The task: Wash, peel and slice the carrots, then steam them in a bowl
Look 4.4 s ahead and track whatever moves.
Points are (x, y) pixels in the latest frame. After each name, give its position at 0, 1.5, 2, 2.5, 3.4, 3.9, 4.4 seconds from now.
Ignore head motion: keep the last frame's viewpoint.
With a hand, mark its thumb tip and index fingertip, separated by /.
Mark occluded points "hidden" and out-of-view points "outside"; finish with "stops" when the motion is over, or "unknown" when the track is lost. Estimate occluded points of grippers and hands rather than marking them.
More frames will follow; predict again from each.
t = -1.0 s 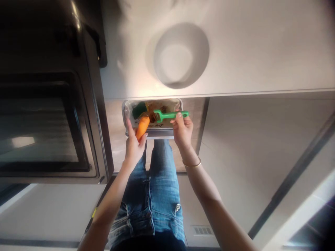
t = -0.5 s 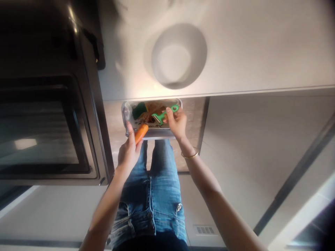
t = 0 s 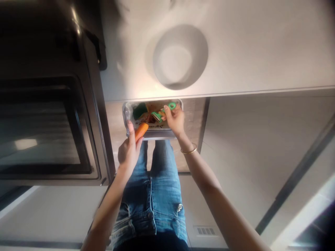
orange carrot: (141, 132) (140, 130) (140, 131) (143, 133) (135, 139) (138, 140) (132, 142)
green vegetable peeler: (163, 112) (161, 111) (162, 111) (157, 116) (156, 115) (163, 112) (165, 119)
left hand: (141, 138)/(128, 121) (141, 134)/(123, 118) (141, 135)/(124, 119) (141, 133)/(130, 120) (135, 136)/(145, 130) (138, 140)/(149, 134) (127, 143)/(146, 133)
right hand: (164, 105)/(165, 109) (157, 112)/(161, 110) (163, 104)/(162, 109) (163, 104)/(161, 110) (154, 119)/(153, 116) (166, 105)/(164, 108) (163, 124)/(161, 119)

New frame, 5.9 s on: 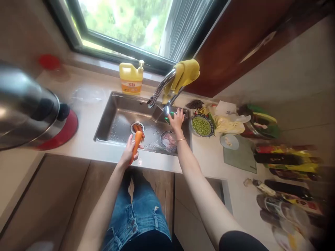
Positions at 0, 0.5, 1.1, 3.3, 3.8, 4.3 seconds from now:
orange carrot: (137, 144) (146, 110) (131, 113) (200, 141) (204, 135) (204, 135)
orange carrot: (137, 128) (137, 128) (137, 128) (137, 128) (144, 135) (140, 130)
green vegetable peeler: (170, 116) (167, 115) (144, 117) (204, 152) (174, 126) (168, 126)
left hand: (136, 139)/(133, 135) (150, 111)/(141, 107) (134, 117)/(128, 114) (146, 121)/(145, 121) (150, 131)/(146, 126) (145, 129)/(138, 124)
right hand: (168, 115)/(171, 118) (168, 112)/(166, 115) (143, 116)/(145, 116) (211, 149)/(209, 149) (175, 120)/(175, 122) (165, 118)/(167, 119)

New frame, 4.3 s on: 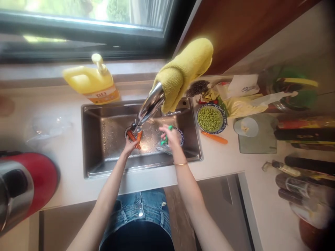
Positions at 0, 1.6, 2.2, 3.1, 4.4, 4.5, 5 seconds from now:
orange carrot: (134, 140) outside outside outside outside outside outside
green vegetable peeler: (166, 136) outside outside outside outside outside outside
left hand: (139, 140)/(130, 134) outside outside outside outside outside outside
right hand: (160, 127)/(162, 126) outside outside outside outside outside outside

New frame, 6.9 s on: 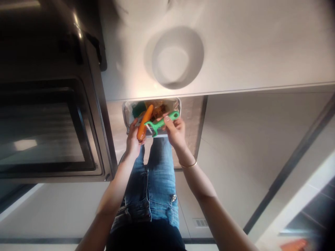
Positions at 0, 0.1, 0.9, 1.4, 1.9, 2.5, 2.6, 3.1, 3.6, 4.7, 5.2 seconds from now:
orange carrot: (145, 123) (147, 123) (142, 123) (149, 121) (144, 130) (145, 123) (147, 122) (149, 127) (145, 126) (142, 130) (146, 125)
green vegetable peeler: (162, 123) (153, 128) (168, 110) (155, 131) (164, 109) (159, 127) (156, 128) (154, 124) (166, 111) (164, 109) (158, 130)
left hand: (138, 125)/(138, 118) (141, 126)/(139, 118) (137, 126)/(140, 122) (142, 130)/(138, 120) (137, 137)/(138, 126) (138, 124)/(143, 120) (140, 125)/(142, 119) (142, 127)/(144, 120) (136, 127)/(139, 124) (135, 130)/(140, 125) (140, 129)/(140, 121)
right hand: (164, 116)/(161, 117) (155, 120)/(154, 121) (165, 114)/(162, 111) (156, 123)/(156, 126) (163, 107)/(164, 106) (163, 118)/(161, 120) (159, 120)/(157, 121) (158, 115)/(155, 116) (163, 116)/(161, 113) (161, 109)/(160, 108) (163, 120)/(159, 123)

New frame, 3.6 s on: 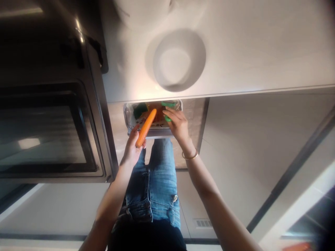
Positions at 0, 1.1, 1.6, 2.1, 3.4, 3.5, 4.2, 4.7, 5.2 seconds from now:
orange carrot: (146, 128) (143, 131) (147, 126) (152, 127) (154, 125) (155, 125) (145, 126) (151, 123) (146, 130)
green vegetable peeler: (167, 112) (165, 110) (159, 132) (154, 134) (158, 130) (157, 130) (174, 114) (156, 132) (167, 111)
left hand: (138, 129)/(140, 126) (137, 132)/(142, 126) (142, 130)/(142, 122) (145, 135)/(142, 124) (146, 132)/(148, 124) (147, 131)/(148, 123) (141, 128)/(144, 122) (144, 130)/(142, 120) (140, 131)/(139, 123)
right hand: (165, 117)/(162, 114) (162, 111)/(161, 109) (164, 122)/(160, 125) (156, 125)/(155, 128) (160, 121)/(158, 126) (161, 120)/(160, 124) (177, 113)/(175, 111) (160, 124)/(158, 125) (164, 113)/(163, 111)

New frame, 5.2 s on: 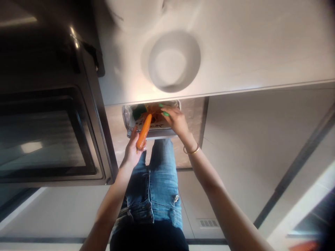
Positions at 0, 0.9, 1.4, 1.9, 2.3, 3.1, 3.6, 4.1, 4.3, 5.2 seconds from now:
orange carrot: (144, 132) (150, 131) (143, 131) (148, 129) (146, 135) (149, 130) (145, 135) (144, 134) (141, 127) (147, 122)
green vegetable peeler: (164, 112) (156, 130) (165, 112) (156, 133) (160, 123) (153, 134) (165, 114) (161, 118) (166, 119) (167, 140)
left hand: (138, 133)/(138, 125) (143, 135)/(143, 125) (137, 132)/(138, 123) (142, 132)/(147, 126) (141, 135)/(141, 125) (141, 133)/(144, 125) (138, 136)/(140, 126) (136, 136)/(137, 124) (137, 132)/(137, 121) (156, 125)/(148, 110)
right hand: (161, 114)/(160, 112) (160, 122)/(157, 124) (164, 116)/(161, 113) (161, 123)/(157, 126) (163, 115)/(161, 117) (156, 124)/(155, 128) (164, 114)/(161, 111) (162, 121)/(157, 117) (164, 122)/(161, 120) (153, 141)/(157, 129)

